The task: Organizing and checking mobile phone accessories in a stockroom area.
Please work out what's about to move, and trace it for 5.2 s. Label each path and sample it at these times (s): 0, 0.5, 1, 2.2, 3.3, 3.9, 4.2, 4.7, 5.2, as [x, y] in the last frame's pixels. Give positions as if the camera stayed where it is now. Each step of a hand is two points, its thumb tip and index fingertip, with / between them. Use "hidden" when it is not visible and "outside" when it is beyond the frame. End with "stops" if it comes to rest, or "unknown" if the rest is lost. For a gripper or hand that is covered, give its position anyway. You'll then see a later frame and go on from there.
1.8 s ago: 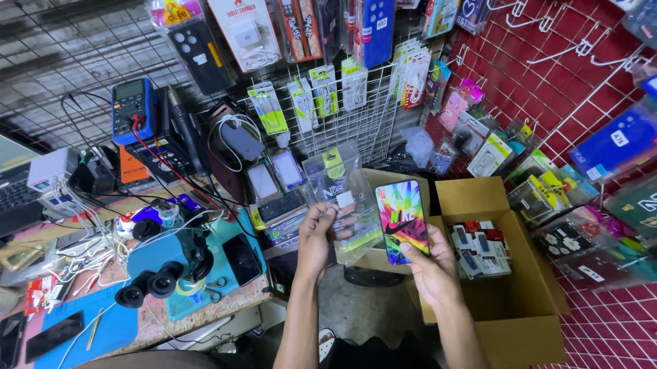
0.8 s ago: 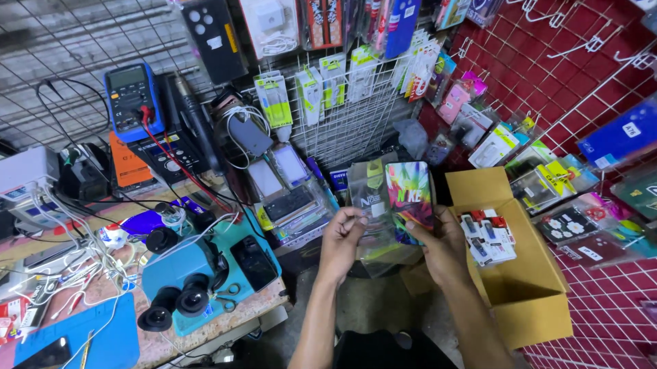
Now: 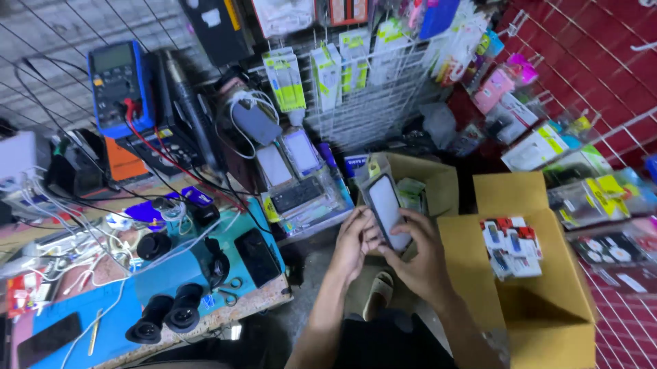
multicolored Nike phone case: [388, 212] [372, 203] [346, 200] [300, 124] [283, 138] stops
clear sleeve with green tag: [377, 200] [385, 184] [348, 176] [298, 103] hidden hidden hidden hidden hidden
left hand: [368, 213]/[374, 209] [375, 194]/[372, 189] [342, 182]/[337, 184] [299, 120]/[287, 111] [389, 172]/[390, 168] [394, 199]/[395, 191] [406, 190]/[405, 177] [394, 202]/[403, 192] [393, 208]/[401, 195]
right hand: [383, 249]/[396, 233] [401, 214]/[410, 187] [379, 199]/[376, 194] [310, 124]/[314, 111] [390, 209]/[392, 207] [394, 198]/[400, 194] [399, 195]/[415, 186] [398, 205]/[394, 205] [421, 209]/[416, 207]

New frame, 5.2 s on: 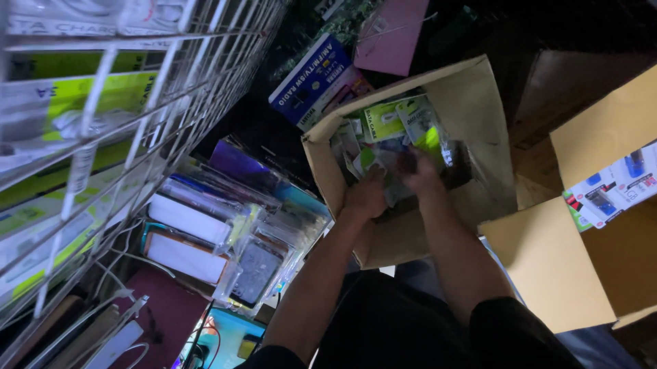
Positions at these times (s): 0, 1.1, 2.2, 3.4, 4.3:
blue phone case: hidden [362, 226] outside hidden hidden
clear sleeve with pink header: [395, 169] [356, 219] outside hidden hidden
left hand: [382, 200]/[381, 169] [361, 237]/[356, 229] outside unknown
right hand: [410, 145]/[404, 147] [401, 225]/[390, 236] outside outside unknown

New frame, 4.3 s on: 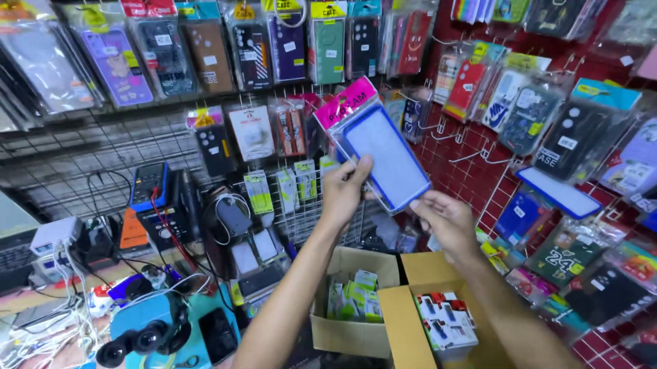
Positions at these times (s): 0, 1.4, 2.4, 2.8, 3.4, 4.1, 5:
blue phone case: [385, 158] [395, 227] [422, 263] [427, 249] [442, 246] [406, 276] [314, 285]
clear sleeve with pink header: [374, 146] [386, 175] [362, 208] [382, 219] [396, 223] [390, 256] [309, 279]
left hand: [367, 159]/[377, 165] [367, 180]/[380, 174] [350, 207]/[360, 205] [371, 217]/[382, 220] [386, 221]/[395, 217] [397, 278]/[403, 273] [305, 283]/[308, 274]
right hand: [412, 207]/[411, 203] [401, 263]/[423, 241] [411, 305]/[423, 260] [434, 272]/[430, 254] [444, 271]/[441, 252] [405, 298]/[409, 277] [319, 292]/[327, 267]

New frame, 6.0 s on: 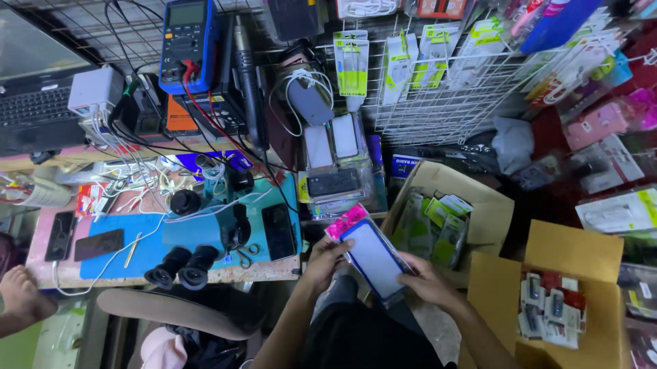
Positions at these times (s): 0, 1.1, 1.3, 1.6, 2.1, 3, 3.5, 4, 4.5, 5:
blue phone case: [376, 258] [329, 191] [334, 187] [341, 178] [341, 166] [336, 190] stops
clear sleeve with pink header: [371, 253] [324, 192] [329, 187] [336, 178] [337, 167] [331, 191] stops
left hand: [352, 243]/[350, 235] [313, 195]/[310, 194] [318, 189]/[320, 190] [323, 180]/[324, 189] [324, 171]/[330, 178] [358, 188]/[363, 190] [415, 220]/[415, 224] [431, 249]/[430, 252] [430, 247]/[427, 245] [421, 245]/[417, 245]
right hand: [399, 278]/[389, 255] [361, 186]/[356, 157] [366, 181]/[360, 153] [372, 170]/[368, 143] [366, 162]/[367, 147] [414, 218]/[420, 207] [434, 252]/[437, 246] [443, 253]/[448, 246] [443, 247]/[451, 243] [429, 245]/[432, 248]

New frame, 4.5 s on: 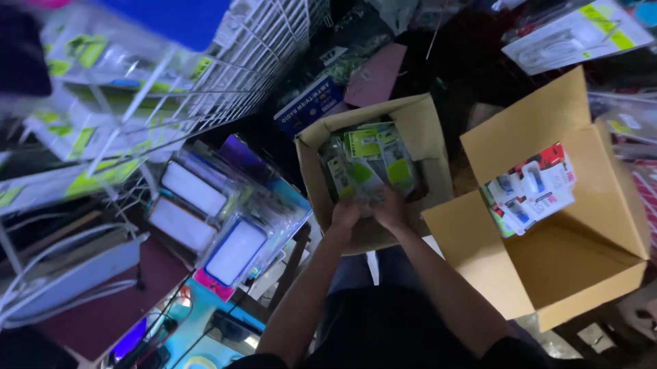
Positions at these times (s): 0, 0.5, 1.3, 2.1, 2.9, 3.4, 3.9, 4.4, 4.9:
green and white charger pack: hidden hidden hidden [353, 205] [352, 214] [349, 220] [347, 232] [316, 230] [314, 231]
left hand: [365, 202]/[361, 198] [357, 199]/[355, 197] [358, 201]/[360, 205] [347, 213]/[346, 210] [341, 201]/[349, 199] [335, 198]/[353, 197] [310, 215]/[376, 210] [269, 216]/[349, 214] [292, 213]/[337, 206]
right hand: [373, 201]/[376, 189] [363, 199]/[368, 194] [378, 202]/[379, 196] [376, 193]/[369, 195] [370, 209]/[368, 208] [352, 243]/[366, 223] [351, 253]/[367, 231] [314, 255]/[333, 234] [304, 249]/[323, 225]

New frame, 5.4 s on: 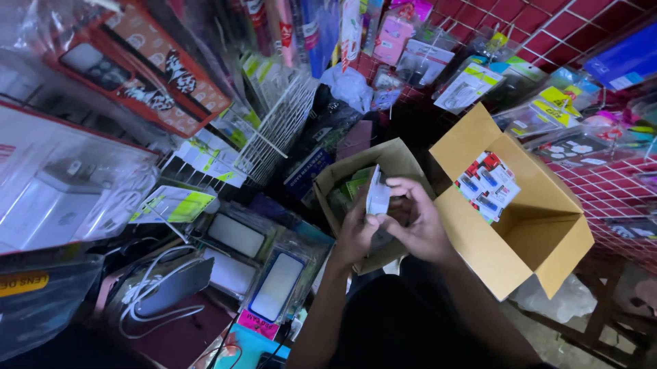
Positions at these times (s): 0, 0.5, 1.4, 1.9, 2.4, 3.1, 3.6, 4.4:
green and white charger pack: [374, 201] [379, 201] [394, 201] [383, 211] [389, 212] [384, 214] [391, 214] [388, 200]
left hand: [375, 218]/[379, 178] [381, 219]/[374, 172] [395, 215]/[396, 199] [377, 216]/[386, 224] [374, 207]/[393, 219] [365, 200]/[392, 197] [366, 207]/[399, 194] [361, 193]/[399, 186]
right hand: [382, 220]/[389, 187] [386, 221]/[391, 192] [396, 216]/[401, 196] [393, 219]/[399, 197] [396, 218]/[402, 197] [387, 221]/[393, 201] [398, 221]/[404, 199] [396, 218]/[404, 193]

